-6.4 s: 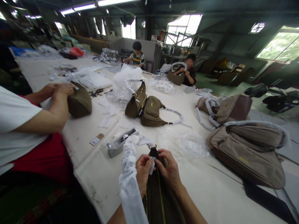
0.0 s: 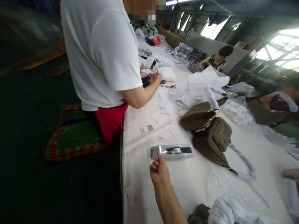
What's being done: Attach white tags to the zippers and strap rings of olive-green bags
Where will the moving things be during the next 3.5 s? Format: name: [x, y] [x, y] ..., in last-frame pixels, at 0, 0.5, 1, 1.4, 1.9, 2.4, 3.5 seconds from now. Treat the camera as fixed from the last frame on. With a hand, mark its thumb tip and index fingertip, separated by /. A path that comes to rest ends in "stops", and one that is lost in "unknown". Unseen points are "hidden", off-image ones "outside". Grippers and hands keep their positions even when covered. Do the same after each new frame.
right hand: [158, 153]/[159, 157] [148, 156]/[150, 161] outside outside outside outside outside

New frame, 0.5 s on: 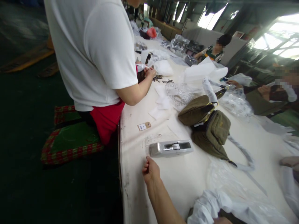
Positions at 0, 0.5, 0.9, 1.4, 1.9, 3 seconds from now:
right hand: [147, 154]/[149, 159] outside outside outside outside outside

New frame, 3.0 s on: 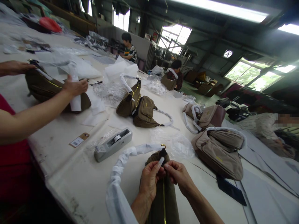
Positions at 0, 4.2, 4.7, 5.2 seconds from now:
olive-green bag with white-wrapped strap: [161, 196] hidden hidden [165, 183]
white paper zipper tag: [160, 162] [149, 167] [149, 167] hidden
white paper zipper tag: hidden hidden [193, 150] outside
right hand: [164, 164]/[165, 171] [178, 146]/[178, 145] [192, 141]/[192, 144] outside

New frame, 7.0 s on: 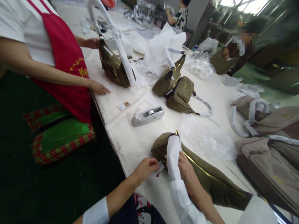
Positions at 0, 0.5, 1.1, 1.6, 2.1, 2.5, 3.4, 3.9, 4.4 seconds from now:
olive-green bag with white-wrapped strap: [199, 177] [192, 168] [185, 166] [185, 165] [188, 165] [188, 165] [188, 164] [192, 165] [192, 165]
white paper zipper tag: [158, 169] [156, 161] [157, 159] [155, 156] [157, 155] [156, 154] [157, 155] [161, 158] [161, 156]
left hand: [162, 165]/[161, 168] [158, 158]/[159, 161] [160, 154]/[160, 154] [157, 157]/[159, 159] [159, 158]/[160, 160] [158, 157]/[160, 156] [159, 156]/[160, 154] [164, 157]/[164, 157] [163, 157]/[166, 157]

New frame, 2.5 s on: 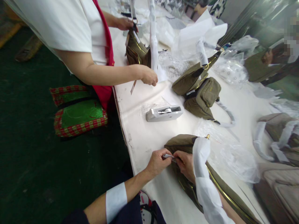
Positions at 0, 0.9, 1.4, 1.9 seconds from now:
olive-green bag with white-wrapped strap: [206, 177] [205, 177] [210, 179] [211, 179]
white paper zipper tag: [169, 156] [169, 157] [173, 160] [175, 160]
left hand: [171, 159]/[173, 159] [171, 159]/[173, 157] [177, 161]/[177, 161] [176, 161]/[180, 161]

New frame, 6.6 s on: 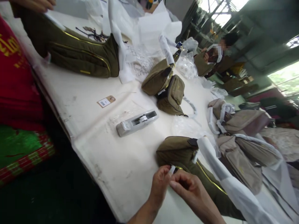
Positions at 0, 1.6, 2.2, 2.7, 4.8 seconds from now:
olive-green bag with white-wrapped strap: [196, 172] [188, 171] [192, 170] [191, 173] [194, 182]
white paper zipper tag: [172, 170] [167, 169] [174, 168] [172, 169] [165, 169]
left hand: [171, 171]/[172, 172] [167, 174]/[170, 172] [173, 171]/[174, 172] [173, 169]/[172, 167] [169, 172]/[167, 166]
right hand: [169, 182]/[171, 191] [172, 169]/[170, 172] [175, 169]/[178, 181] [177, 171]/[174, 173] [203, 184]/[194, 173]

